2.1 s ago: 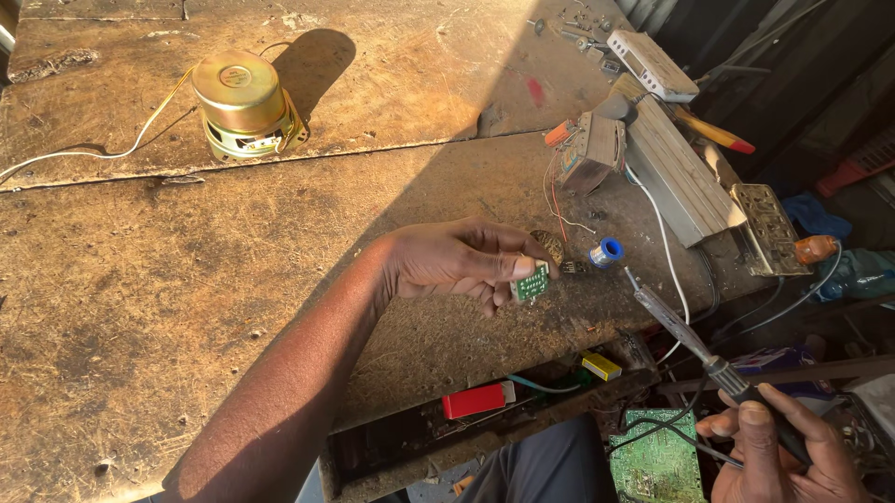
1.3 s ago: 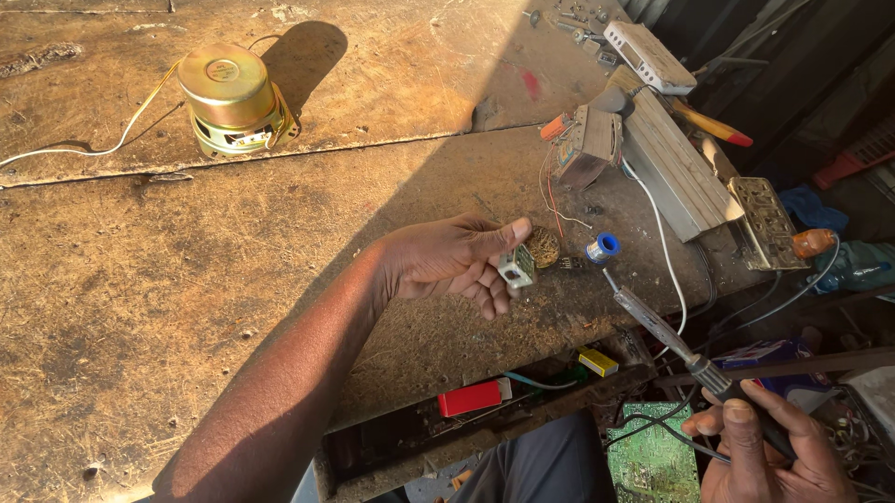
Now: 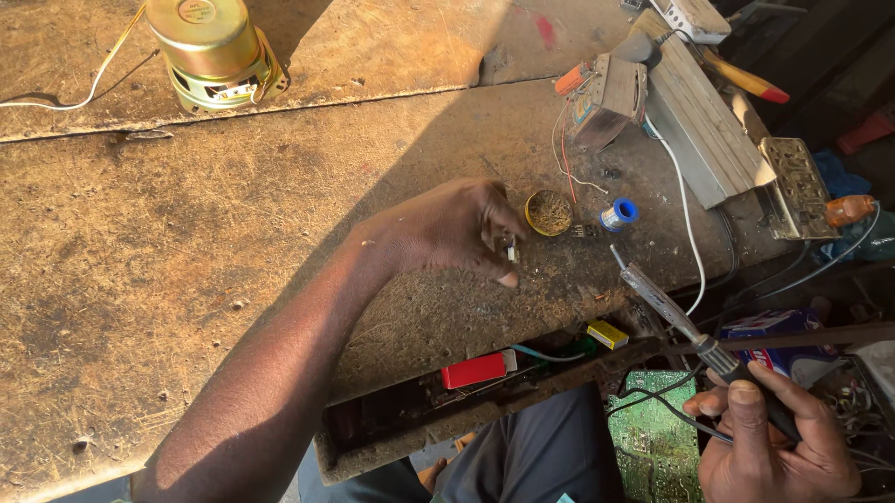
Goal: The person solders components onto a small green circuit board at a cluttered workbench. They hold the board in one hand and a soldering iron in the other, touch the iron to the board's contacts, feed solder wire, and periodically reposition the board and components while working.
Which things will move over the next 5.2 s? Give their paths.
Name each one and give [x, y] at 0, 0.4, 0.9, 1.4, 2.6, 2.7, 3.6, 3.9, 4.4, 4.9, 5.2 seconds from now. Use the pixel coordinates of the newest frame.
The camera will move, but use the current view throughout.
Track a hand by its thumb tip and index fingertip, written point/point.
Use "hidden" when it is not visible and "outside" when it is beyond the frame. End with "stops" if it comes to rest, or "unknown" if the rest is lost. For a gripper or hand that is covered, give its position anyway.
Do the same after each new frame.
small green circuit board: [510, 249] [519, 223] [533, 238] [518, 254] [515, 253] [516, 253] [516, 253] [516, 251] [515, 252] [507, 206] [508, 184]
small metal bracket: [512, 254] [514, 245] [516, 234] [510, 245] [512, 244] [512, 245] [511, 244] [511, 243] [510, 244] [503, 204] [503, 185]
soldering iron: [706, 347] [702, 349] [692, 352] [635, 356] [603, 313] [602, 305] [584, 264] [583, 260] [594, 262] [684, 214] [711, 244]
left hand: [512, 289]/[530, 256] [519, 270]/[572, 197] [524, 275]/[541, 227] [511, 281]/[541, 249] [505, 256]/[541, 243] [504, 257]/[540, 244] [499, 261]/[540, 247] [497, 263]/[543, 246] [493, 263]/[545, 250] [505, 208]/[538, 188] [496, 195]/[513, 182]
right hand: [748, 387]/[750, 378] [746, 392]/[749, 381] [729, 394]/[737, 380] [671, 404]/[684, 373] [629, 344]/[640, 317] [629, 333]/[639, 305] [602, 289]/[609, 255] [602, 284]/[603, 250] [611, 282]/[615, 249] [712, 243]/[731, 216] [743, 256]/[766, 233]

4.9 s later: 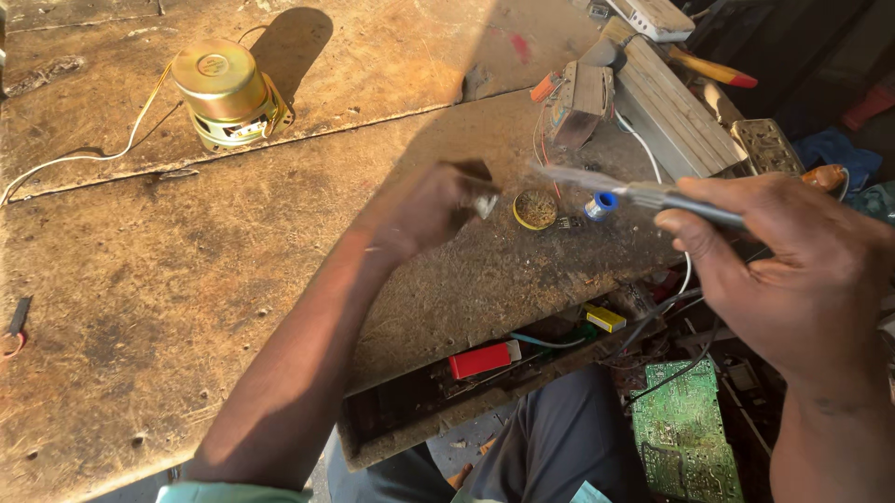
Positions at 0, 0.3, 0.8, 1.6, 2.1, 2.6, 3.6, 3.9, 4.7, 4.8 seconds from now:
small green circuit board: [487, 207] [490, 186] [513, 233] [513, 239] [518, 239] [526, 241] [529, 243] [535, 246] stops
small metal bracket: [482, 205] [484, 188] [504, 223] [504, 230] [507, 230] [515, 230] [520, 239] [528, 241] stops
soldering iron: [643, 194] [683, 219] [647, 278] [626, 286] [640, 294] [661, 305] [787, 248] [750, 217] [701, 200] [701, 200]
left hand: [486, 209]/[514, 187] [479, 198]/[494, 184] [493, 236]/[527, 218] [498, 241]/[528, 224] [502, 247]/[530, 224] [508, 248]/[537, 221] [511, 247]/[528, 224] [517, 250]/[530, 234] [526, 258]/[529, 244] [526, 260]/[529, 245]
right hand: [673, 219]/[686, 191] [713, 229]/[731, 204] [689, 300]/[696, 275] [667, 312]/[675, 287] [686, 323]/[691, 303] [713, 353]/[710, 301] [806, 269]/[814, 262] [761, 227]/[769, 221] [541, 270]/[544, 226] [536, 266]/[538, 227]

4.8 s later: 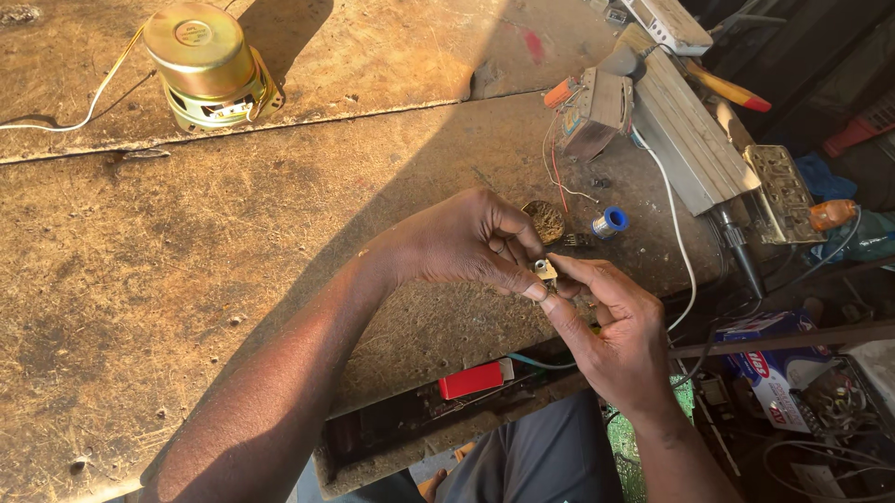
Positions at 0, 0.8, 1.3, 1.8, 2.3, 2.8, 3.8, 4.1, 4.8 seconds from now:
small green circuit board: [548, 274] [568, 276] [565, 267] [568, 263] [574, 268] [585, 271] [602, 286] [589, 289] [577, 276]
small metal bracket: [543, 271] [549, 285] [544, 281] [547, 274] [556, 270] [562, 275] [541, 217] [488, 178] [486, 180]
left hand: [534, 292]/[537, 272] [542, 293]/[554, 273] [539, 286]/[542, 270] [535, 278]/[543, 260] [546, 296]/[563, 261] [553, 310]/[592, 252] [534, 243]/[551, 204] [493, 201]/[496, 158] [551, 278]/[577, 253]
right hand: [544, 299]/[548, 254] [581, 293]/[574, 262] [581, 276]/[576, 257] [584, 276]/[581, 242] [586, 282]/[586, 263] [582, 294]/[608, 261] [622, 300]/[620, 267] [610, 301]/[595, 282] [592, 291]/[589, 279]

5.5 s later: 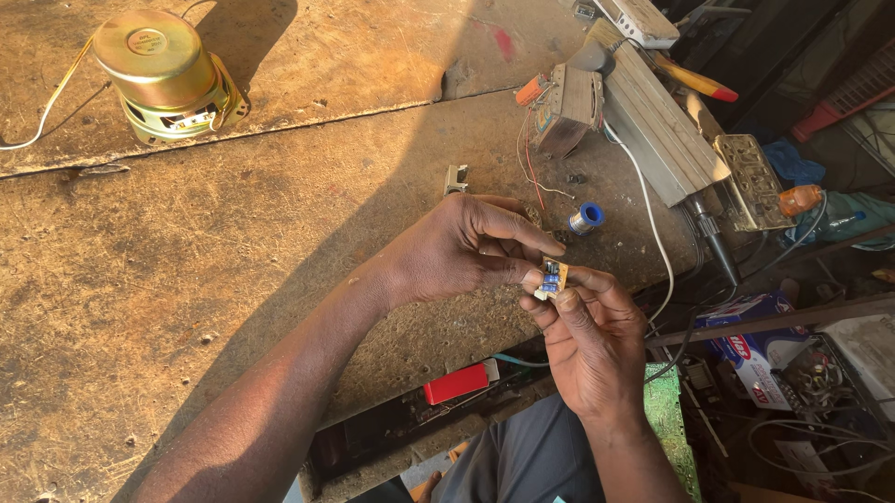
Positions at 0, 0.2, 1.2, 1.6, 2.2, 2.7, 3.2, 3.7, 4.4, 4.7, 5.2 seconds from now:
small green circuit board: [552, 278] [553, 279] [553, 284] [549, 285] [551, 272] [544, 263] [551, 234] [543, 242] [549, 243] [544, 241] [545, 249]
left hand: [532, 281]/[563, 248] [537, 284]/[565, 260] [537, 283]/[558, 266] [539, 280]/[558, 265] [539, 279]/[552, 267] [534, 265]/[538, 265] [530, 251]/[547, 235] [525, 255]/[539, 241] [529, 264]/[542, 248] [530, 255]/[524, 239] [527, 260]/[529, 234]
right hand: [564, 293]/[562, 271] [564, 295]/[562, 272] [562, 300]/[561, 275] [557, 297]/[562, 274] [539, 290]/[567, 257] [528, 289]/[554, 243] [535, 254]/[561, 213] [526, 261]/[552, 224] [537, 262]/[561, 241] [543, 260]/[558, 253] [547, 260]/[560, 260]

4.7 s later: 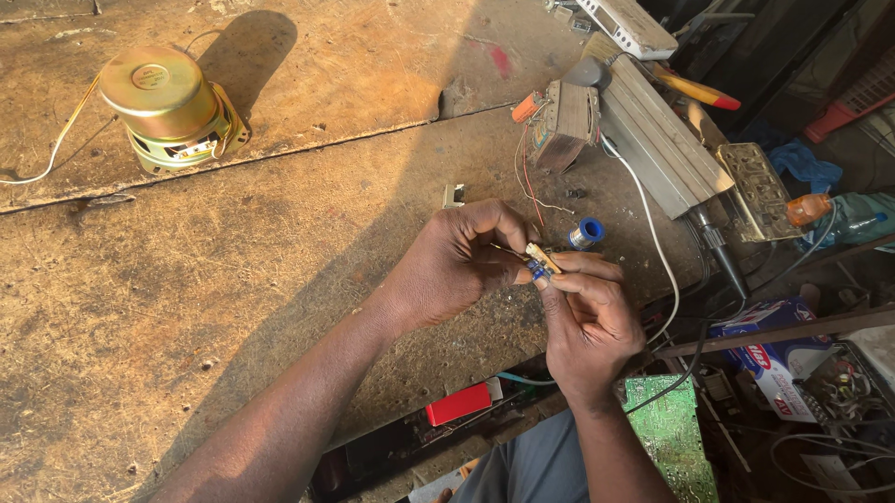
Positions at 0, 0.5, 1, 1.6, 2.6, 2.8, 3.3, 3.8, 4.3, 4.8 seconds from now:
small green circuit board: [541, 261] [542, 269] [543, 254] [547, 256] [523, 238] [527, 237] [535, 257] [541, 260] stops
soldering iron: [713, 239] [713, 239] [713, 239] [713, 239] [713, 239] [713, 239] [729, 251] [752, 357] [660, 357] [654, 360]
left hand: [528, 275]/[520, 259] [525, 280]/[525, 254] [530, 270]/[553, 240] [529, 267]/[552, 240] [513, 260]/[525, 230] [512, 261]/[533, 229] [513, 266]/[539, 244] [519, 276]/[542, 254] stops
right hand: [541, 280]/[555, 273] [546, 280]/[558, 281] [543, 274]/[560, 243] [551, 267]/[561, 239] [598, 270]/[616, 238] [709, 282]/[749, 262] [736, 271]/[759, 272] [766, 406]/[784, 373] [683, 401]/[711, 375] [682, 405]/[708, 377]

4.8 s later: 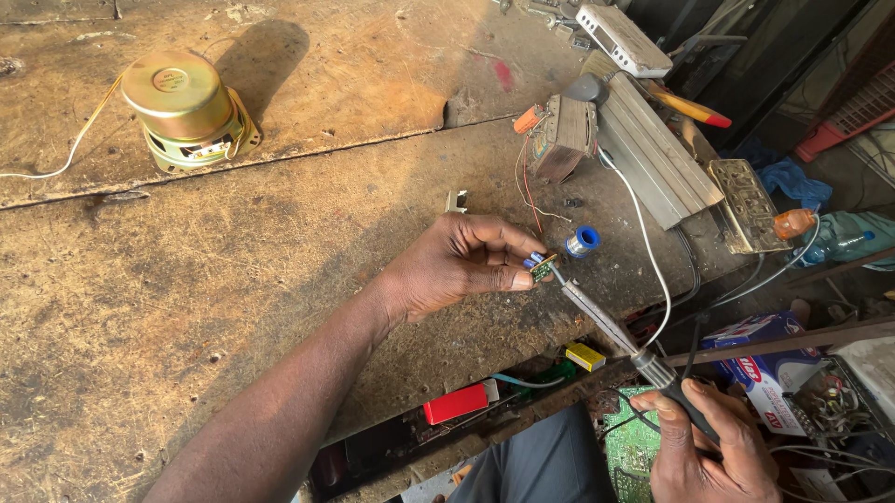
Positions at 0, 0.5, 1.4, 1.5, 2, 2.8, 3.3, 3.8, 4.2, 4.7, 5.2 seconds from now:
small green circuit board: [543, 265] [540, 261] [544, 261] [544, 261] [541, 262] [537, 264] [544, 261] [548, 280] stops
soldering iron: [649, 365] [635, 368] [639, 368] [639, 368] [635, 365] [626, 368] [714, 349] [640, 289] [639, 278] [647, 289] [644, 286]
left hand: [524, 283]/[542, 259] [525, 282]/[543, 257] [528, 280]/[546, 254] [529, 280]/[546, 252] [528, 279]/[546, 254] [530, 287]/[542, 263] [532, 287]/[544, 259] [539, 306]/[537, 277] [542, 297]/[549, 278] [537, 290]/[547, 279] [536, 293]/[553, 271]
right hand: [675, 409]/[701, 381] [652, 403]/[671, 384] [654, 402]/[674, 382] [657, 401]/[675, 382] [649, 397]/[668, 380] [636, 397]/[658, 382] [747, 398]/[752, 369] [575, 328]/[602, 327] [555, 305]/[597, 300] [555, 308]/[603, 309] [552, 308]/[600, 310]

